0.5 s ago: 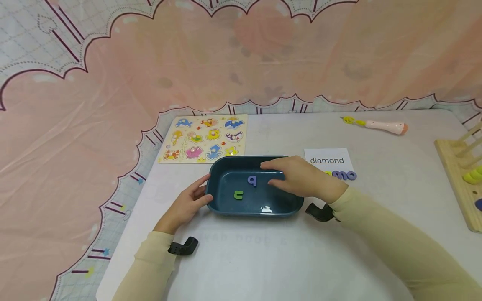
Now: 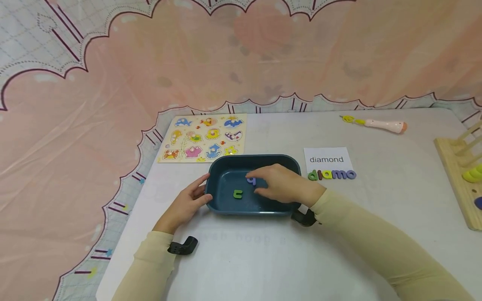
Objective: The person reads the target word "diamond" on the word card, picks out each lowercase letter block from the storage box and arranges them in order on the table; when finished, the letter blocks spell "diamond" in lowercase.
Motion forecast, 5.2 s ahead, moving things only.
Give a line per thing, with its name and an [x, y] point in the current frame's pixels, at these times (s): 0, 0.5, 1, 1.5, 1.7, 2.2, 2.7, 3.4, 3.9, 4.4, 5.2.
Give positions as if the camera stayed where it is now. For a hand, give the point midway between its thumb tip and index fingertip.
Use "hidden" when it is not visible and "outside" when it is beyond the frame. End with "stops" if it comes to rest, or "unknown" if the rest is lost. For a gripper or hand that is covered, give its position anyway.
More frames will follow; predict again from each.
green letter n block: [237, 194] [237, 194] [237, 194] [237, 194] [237, 195] [238, 194] [241, 196] [241, 197] [245, 192] [259, 187] [311, 168]
right hand: [245, 185] [241, 193] [237, 194] [233, 198] [233, 199] [234, 197] [235, 197] [239, 197] [242, 190] [257, 186] [310, 169]

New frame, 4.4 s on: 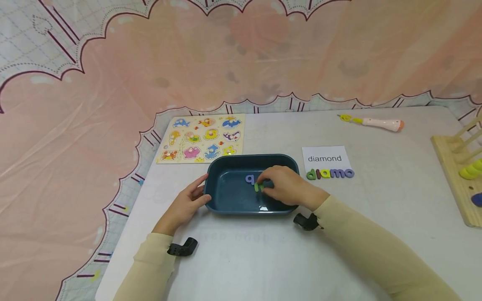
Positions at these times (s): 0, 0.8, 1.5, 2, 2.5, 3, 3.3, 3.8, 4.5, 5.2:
green letter n block: [258, 187] [309, 167] [354, 167] [361, 171] stops
right hand: [255, 186] [308, 169] [351, 167] [359, 169] [358, 172] [356, 173] [356, 173] [355, 172] [346, 162] [289, 163]

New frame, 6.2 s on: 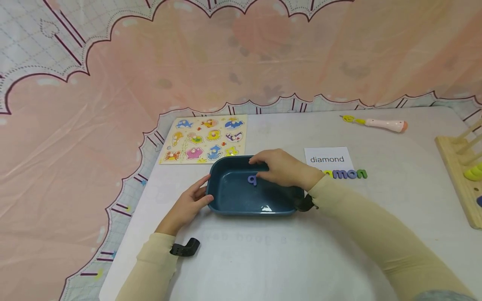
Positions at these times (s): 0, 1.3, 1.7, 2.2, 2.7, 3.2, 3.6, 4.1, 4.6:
purple letter d block: [252, 180] [252, 179] [252, 180] [252, 180] [252, 179] [251, 178] [250, 178] [249, 176] [253, 169]
right hand: [248, 169] [242, 180] [244, 182] [244, 182] [244, 182] [243, 180] [244, 178] [243, 176] [247, 170]

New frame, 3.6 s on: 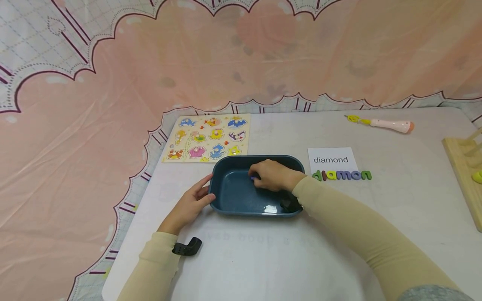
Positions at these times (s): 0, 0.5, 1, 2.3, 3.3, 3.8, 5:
purple letter d block: [253, 177] [252, 175] [256, 169] [305, 156] [357, 164] [372, 166] [380, 174]
right hand: [246, 178] [245, 176] [250, 170] [299, 158] [349, 164] [366, 167] [375, 170]

